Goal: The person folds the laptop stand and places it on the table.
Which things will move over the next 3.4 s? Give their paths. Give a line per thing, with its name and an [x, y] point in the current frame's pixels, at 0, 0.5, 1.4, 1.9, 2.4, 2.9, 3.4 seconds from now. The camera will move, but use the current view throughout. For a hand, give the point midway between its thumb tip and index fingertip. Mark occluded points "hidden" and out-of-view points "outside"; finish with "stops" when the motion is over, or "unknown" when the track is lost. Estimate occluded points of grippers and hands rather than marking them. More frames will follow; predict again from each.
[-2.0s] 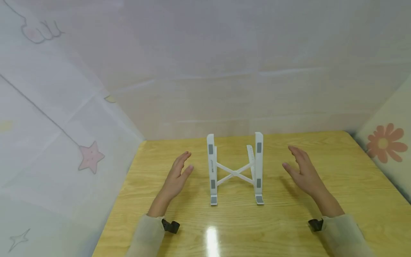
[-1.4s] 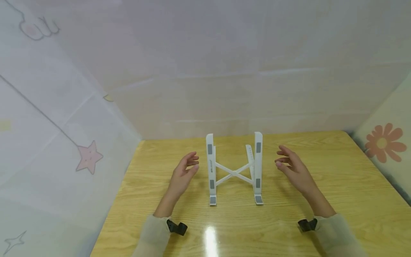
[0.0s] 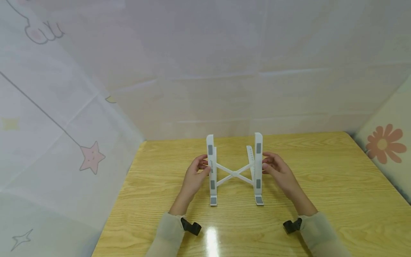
left hand: [205, 162] [205, 161] [206, 162] [206, 162] [206, 162] [206, 162] [213, 163]
right hand: [258, 159] [256, 160] [255, 160] [255, 159] [255, 160] [255, 160] [247, 161]

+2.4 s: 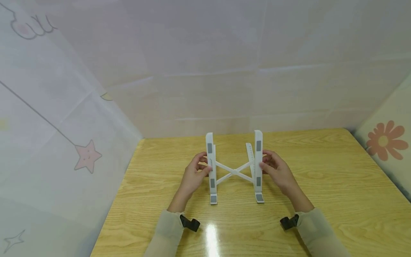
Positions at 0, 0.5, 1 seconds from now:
right hand: [255, 158] [255, 158] [247, 160]

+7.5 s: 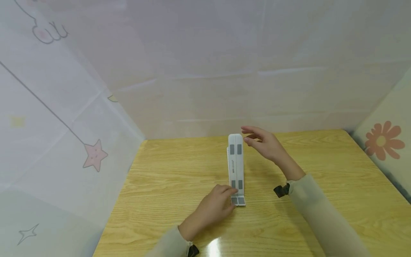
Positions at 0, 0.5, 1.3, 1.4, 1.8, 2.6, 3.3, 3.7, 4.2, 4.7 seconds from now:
left hand: [231, 198] [238, 210] [236, 208] [236, 208] [236, 208] [235, 208] [230, 209] [226, 207] stops
right hand: [237, 134] [233, 135] [230, 136] [230, 136] [231, 136] [235, 137] [241, 138] [242, 139] [244, 139] [240, 136]

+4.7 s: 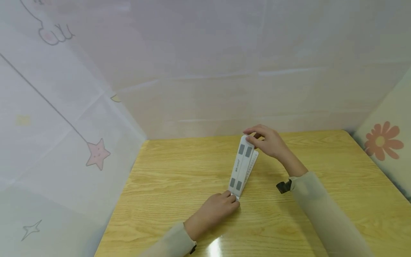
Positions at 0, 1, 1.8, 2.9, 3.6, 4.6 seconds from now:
left hand: [227, 205] [228, 205] [218, 198] [219, 196] [217, 193] [217, 187]
right hand: [240, 136] [242, 137] [247, 142] [247, 143] [249, 146] [259, 152]

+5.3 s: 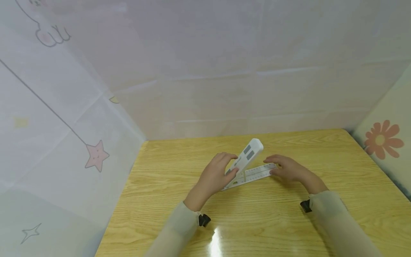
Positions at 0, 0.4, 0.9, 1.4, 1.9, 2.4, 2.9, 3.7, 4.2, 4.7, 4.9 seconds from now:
white folding laptop stand: [243, 168] [249, 171] [256, 173] [257, 173] [256, 173] [253, 175] [250, 177] [250, 179] [247, 178] stops
left hand: [232, 164] [246, 155] [257, 151] [256, 148] [255, 149] [254, 152] [254, 153] [252, 154] [251, 154] stops
right hand: [262, 167] [263, 169] [263, 170] [265, 169] [266, 171] [268, 176] [268, 182] [267, 189] [265, 194] [263, 199] [260, 201]

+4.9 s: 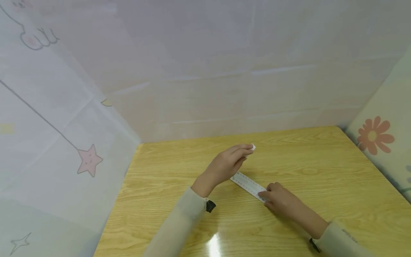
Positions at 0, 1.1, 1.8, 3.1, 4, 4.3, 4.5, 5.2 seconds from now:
white folding laptop stand: [240, 178] [235, 178] [231, 176] [233, 174] [231, 175] stops
left hand: [245, 155] [235, 159] [229, 160] [230, 156] [227, 152] stops
right hand: [257, 200] [245, 209] [236, 209] [235, 208] [231, 206] [230, 206] stops

